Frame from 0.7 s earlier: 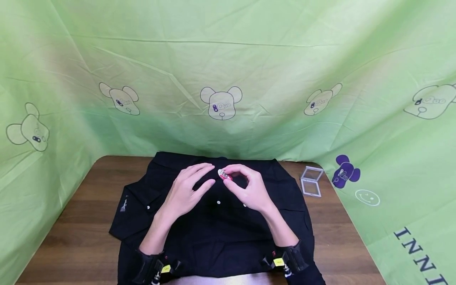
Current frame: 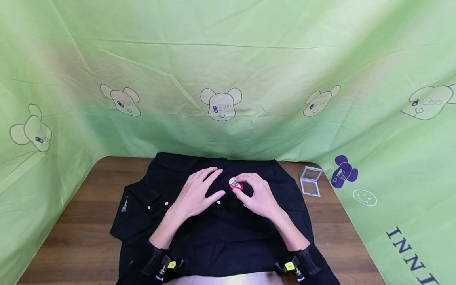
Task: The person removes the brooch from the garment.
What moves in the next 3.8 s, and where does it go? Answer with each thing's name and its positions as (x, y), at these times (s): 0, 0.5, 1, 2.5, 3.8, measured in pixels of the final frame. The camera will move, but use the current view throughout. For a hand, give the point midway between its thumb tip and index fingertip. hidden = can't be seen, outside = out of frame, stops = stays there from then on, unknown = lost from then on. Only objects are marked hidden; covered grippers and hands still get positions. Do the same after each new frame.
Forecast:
round red and white brooch: (236, 184) (247, 189) (260, 191) (311, 188) (311, 188)
left hand: (227, 182) (237, 187) (249, 192) (291, 205) (291, 208)
right hand: (239, 187) (250, 192) (264, 194) (316, 188) (315, 187)

